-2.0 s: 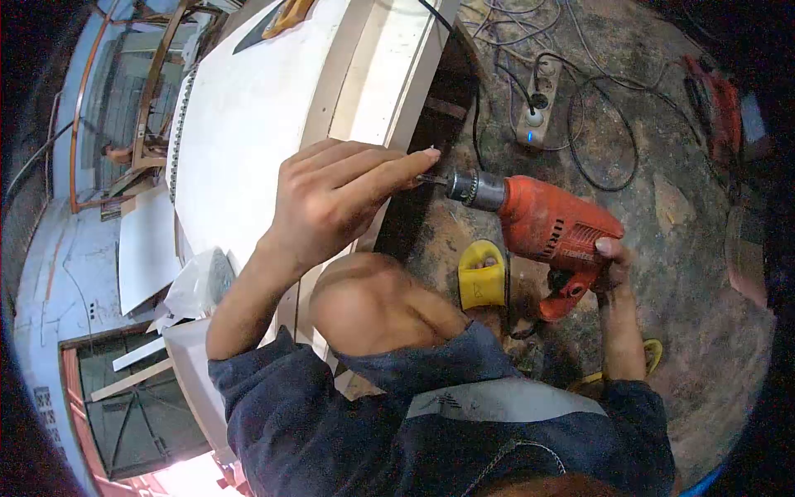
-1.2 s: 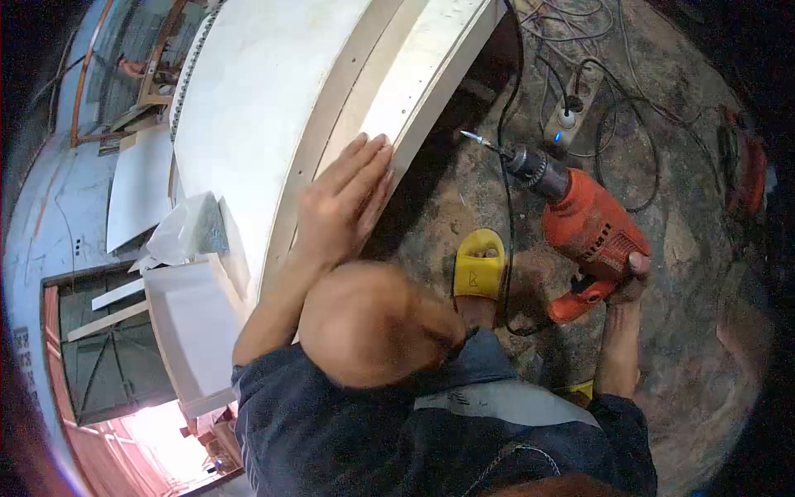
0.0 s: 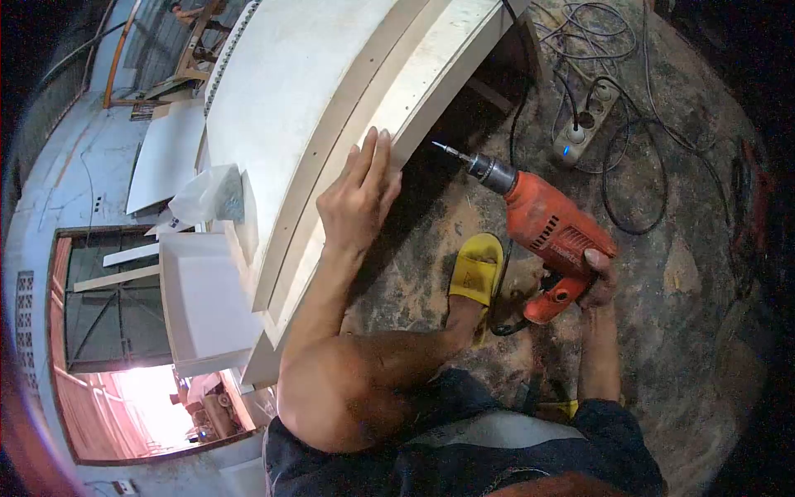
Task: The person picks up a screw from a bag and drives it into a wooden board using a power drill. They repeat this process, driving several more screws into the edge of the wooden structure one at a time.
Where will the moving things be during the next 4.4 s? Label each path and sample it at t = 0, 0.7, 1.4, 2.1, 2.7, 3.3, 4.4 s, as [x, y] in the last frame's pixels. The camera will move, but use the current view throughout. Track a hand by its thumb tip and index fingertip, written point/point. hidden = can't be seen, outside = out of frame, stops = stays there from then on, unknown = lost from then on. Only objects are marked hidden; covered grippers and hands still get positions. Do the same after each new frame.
orange power drill: [550, 226] [526, 225] [523, 228] [517, 231] [514, 230] [509, 235] [507, 254]
small metal screw: [440, 145] [418, 146] [425, 152] [421, 153] [419, 153] [414, 153] [413, 168]
left hand: [396, 172]/[393, 137] [395, 166]/[390, 130] [389, 155]/[389, 141] [391, 155]/[391, 142] [389, 154]/[391, 141] [386, 156]/[389, 137] [395, 154]/[397, 126]
right hand: [592, 251]/[572, 209] [566, 247]/[552, 204] [562, 254]/[551, 216] [550, 262]/[544, 220] [545, 264]/[541, 220] [530, 275]/[540, 222] [525, 297]/[541, 243]

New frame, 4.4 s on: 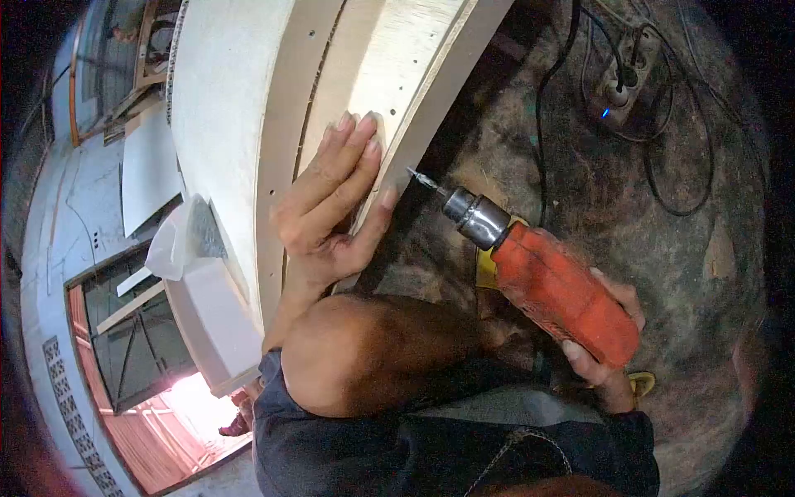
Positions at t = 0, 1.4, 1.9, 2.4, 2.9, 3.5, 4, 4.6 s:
orange power drill: [551, 288] [554, 283] [540, 284] [535, 288] [535, 285] [535, 282] [530, 280] [546, 296]
left hand: [385, 178]/[379, 137] [380, 181]/[376, 139] [382, 183]/[374, 138] [383, 179]/[380, 140] [384, 178]/[381, 139] [382, 178]/[379, 139] [380, 180]/[374, 138] [511, 324]/[579, 205]
right hand: [571, 346]/[594, 274] [578, 336]/[601, 263] [555, 334]/[592, 270] [552, 347]/[587, 277] [546, 344]/[586, 277] [561, 319]/[576, 279] [544, 336]/[578, 277] [561, 345]/[613, 283]

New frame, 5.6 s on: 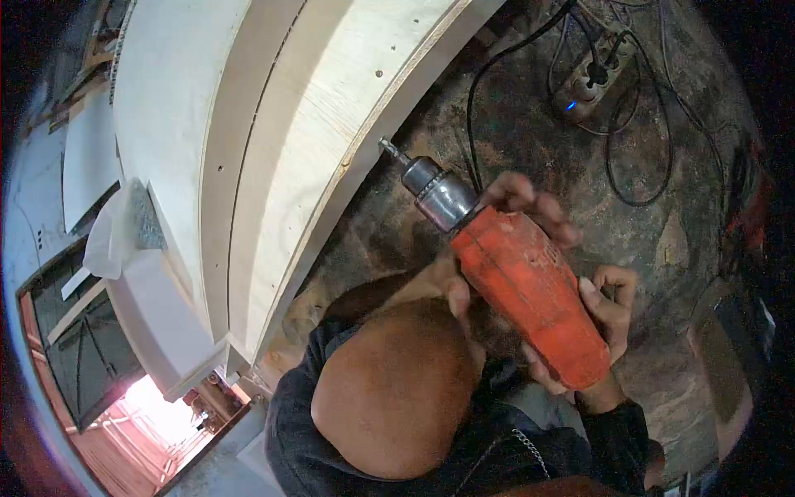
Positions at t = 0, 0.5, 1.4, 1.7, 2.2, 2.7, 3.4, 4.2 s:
orange power drill: [519, 283] [521, 275] [523, 256] [529, 251] [670, 216] hidden hidden hidden
left hand: [480, 316]/[529, 203] [507, 320]/[539, 224] [519, 297]/[536, 204] [506, 305]/[547, 203] [409, 347]/[415, 289] [124, 249]/[123, 244] [114, 221]/[110, 208] [126, 221]/[122, 206]
right hand: [534, 345]/[582, 282] [561, 295]/[579, 271] [536, 327]/[575, 253] [547, 319]/[589, 251] [696, 258]/[692, 213] unknown

